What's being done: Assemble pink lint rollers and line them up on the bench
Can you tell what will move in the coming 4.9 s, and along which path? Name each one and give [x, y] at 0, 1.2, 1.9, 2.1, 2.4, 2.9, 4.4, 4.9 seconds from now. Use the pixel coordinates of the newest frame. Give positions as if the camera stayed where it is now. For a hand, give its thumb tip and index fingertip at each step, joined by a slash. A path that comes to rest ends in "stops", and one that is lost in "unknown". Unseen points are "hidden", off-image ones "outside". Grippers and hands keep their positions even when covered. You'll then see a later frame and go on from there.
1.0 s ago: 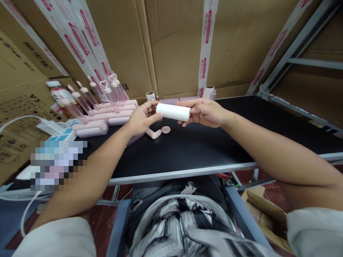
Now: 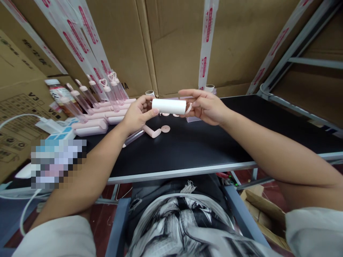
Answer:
white lint paper roll: [169, 106] [157, 91] [158, 91] [158, 91] [158, 91] [157, 91] [165, 97] [186, 117]
round pink end cap: [166, 128] hidden [171, 131] [172, 128] [176, 129] [176, 132] [196, 126] [195, 126]
left hand: [161, 112]/[155, 102] [152, 98]/[143, 94] [151, 98]/[144, 94] [151, 99]/[143, 96] [151, 99]/[143, 95] [150, 98]/[143, 95] [159, 104]/[150, 98] [179, 125]/[174, 111]
right hand: [189, 107]/[180, 95] [169, 136]/[170, 136] [171, 133]/[176, 131] [172, 130]/[181, 129] [175, 132]/[185, 128] [177, 135]/[176, 127] [203, 131]/[198, 132] [188, 132]/[177, 113]

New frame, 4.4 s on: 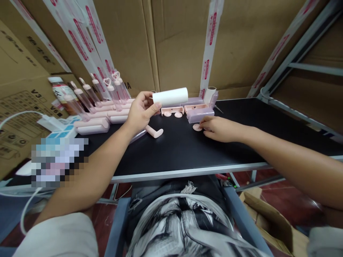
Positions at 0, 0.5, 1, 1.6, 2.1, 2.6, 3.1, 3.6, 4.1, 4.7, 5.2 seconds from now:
white lint paper roll: [170, 98] [190, 118] [226, 103] [221, 105] stops
pink roller frame: hidden hidden hidden [150, 131] [169, 119] [178, 122] [187, 112] [206, 97] [198, 121] [200, 122] [202, 122]
clear pink roller handle: [138, 136] hidden hidden [132, 139] [158, 120] [166, 121] [174, 116] [162, 107] [161, 112] stops
left hand: [163, 105]/[153, 98] [182, 125]/[177, 111] [165, 109]/[160, 108] [147, 135]/[142, 132] [165, 127]/[165, 123] [175, 123]/[169, 117] [189, 119]/[179, 122] [176, 106]/[156, 118] [178, 111]/[160, 121] stops
right hand: [205, 132]/[199, 133] [190, 133]/[180, 113] [220, 108]/[228, 98] [202, 134]/[197, 132] [169, 117]/[170, 124] [173, 120]/[172, 121] [182, 113]/[177, 115] [204, 98]/[207, 98] [200, 118]/[201, 120] [205, 118]/[203, 116] [213, 119]/[210, 121]

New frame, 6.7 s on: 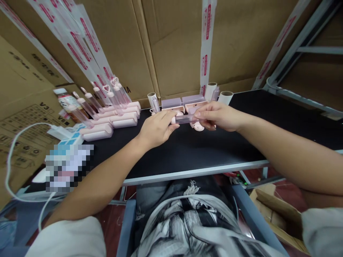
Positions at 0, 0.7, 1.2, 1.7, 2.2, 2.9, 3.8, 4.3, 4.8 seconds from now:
clear pink roller handle: [186, 119] [223, 91] [215, 106] [217, 108] [241, 97] [235, 106] [233, 104] stops
pink handle top cap: [173, 120] [169, 113] hidden hidden hidden hidden [223, 114] [223, 114] hidden
left hand: [178, 125]/[176, 116] [170, 114]/[170, 112] [200, 119]/[203, 123] [203, 119]/[209, 111] [230, 112]/[235, 116] [221, 113]/[225, 111] [153, 85]/[145, 85] [110, 74]/[100, 67] [98, 104]/[89, 107]
right hand: [191, 117]/[195, 125] [217, 89]/[228, 85] [208, 116]/[215, 112] [210, 110]/[217, 107] [234, 106]/[238, 101] [230, 108]/[234, 105] [249, 80]/[258, 84] [265, 60]/[282, 66] [200, 109]/[214, 112]

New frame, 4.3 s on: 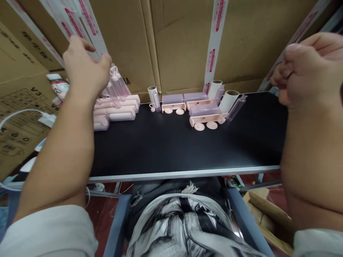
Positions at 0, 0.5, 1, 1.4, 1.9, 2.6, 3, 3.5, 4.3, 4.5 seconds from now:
translucent purple roller cover: [101, 124] [101, 124] [94, 124] [175, 85] [168, 105] [172, 116] [175, 114] [167, 116] stops
white lint paper roll: hidden hidden hidden [177, 82] [126, 74] [135, 82] [137, 83] [152, 88] [186, 112] [178, 121]
pink roller frame: [100, 118] [100, 118] [91, 117] [164, 70] [107, 65] [120, 71] [122, 72] [139, 80] [176, 106] [169, 112]
clear pink roller handle: [79, 109] [80, 112] [79, 101] [129, 59] [79, 63] [83, 64] [87, 64] [109, 76] [165, 99] [162, 104]
left hand: [108, 61]/[96, 52] [93, 93]/[84, 96] [80, 93]/[66, 100] [130, 27]/[132, 68] [71, 35]/[103, 53] [89, 52]/[110, 73] [95, 54]/[120, 74] [118, 67]/[141, 83] [173, 110]/[172, 95] [176, 114]/[173, 106]
right hand: [281, 56]/[299, 65] [202, 106]/[218, 110] [187, 122]/[202, 125] [161, 91]/[168, 73] [164, 113]/[162, 100] [171, 122]/[167, 110] [173, 120]/[172, 111] [153, 116]/[153, 98] [173, 119]/[174, 107] [168, 132]/[167, 118]

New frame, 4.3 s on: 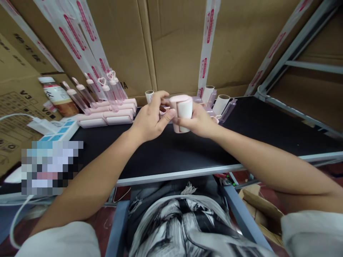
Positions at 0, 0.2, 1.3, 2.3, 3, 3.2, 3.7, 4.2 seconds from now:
white lint paper roll: [184, 114] [177, 123] [176, 115] [170, 121] [176, 115] [179, 113] [179, 115] [179, 116]
pink roller frame: [175, 109] [168, 115] [142, 138] stops
clear pink roller handle: [165, 102] [162, 107] [145, 137] stops
round pink end cap: hidden hidden [177, 107] hidden [179, 138] stops
left hand: [173, 112]/[171, 98] [175, 116]/[172, 109] [170, 102]/[156, 113] [170, 112]/[169, 109] [176, 114]/[167, 108] [176, 111]/[166, 106] [176, 125]/[168, 108] [175, 126]/[164, 109]
right hand: [172, 121]/[173, 110] [168, 134]/[166, 120] [162, 126]/[165, 114] [162, 132]/[162, 120] [168, 129]/[171, 118] [171, 127]/[173, 116] [173, 129]/[171, 116] [172, 131]/[169, 117]

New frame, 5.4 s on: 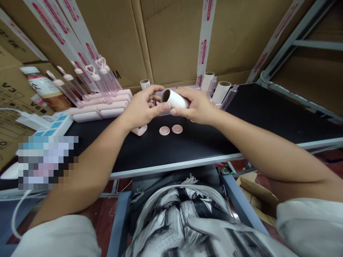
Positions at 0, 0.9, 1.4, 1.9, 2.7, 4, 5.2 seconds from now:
white lint paper roll: [176, 99] [146, 105] [146, 105] [146, 105] [146, 105] [146, 105] hidden
pink roller frame: [139, 131] [139, 131] [138, 123] [209, 78] [170, 106] [172, 115] [172, 115]
clear pink roller handle: hidden [117, 139] [123, 130] [187, 93] [168, 149] [172, 143] [183, 89]
round pink end cap: [177, 128] [177, 128] [177, 128] [177, 128] [177, 128] [176, 128] [179, 120]
round pink end cap: [165, 131] [165, 131] [165, 131] [165, 131] [165, 131] [165, 125] [167, 122]
left hand: [173, 106]/[168, 95] [135, 101]/[126, 104] [127, 135]/[119, 135] [184, 102]/[179, 94] [165, 148]/[165, 143] [176, 148]/[171, 132] [171, 94]/[163, 96]
right hand: [169, 115]/[167, 99] [172, 105]/[171, 92] [169, 110]/[168, 112] unknown

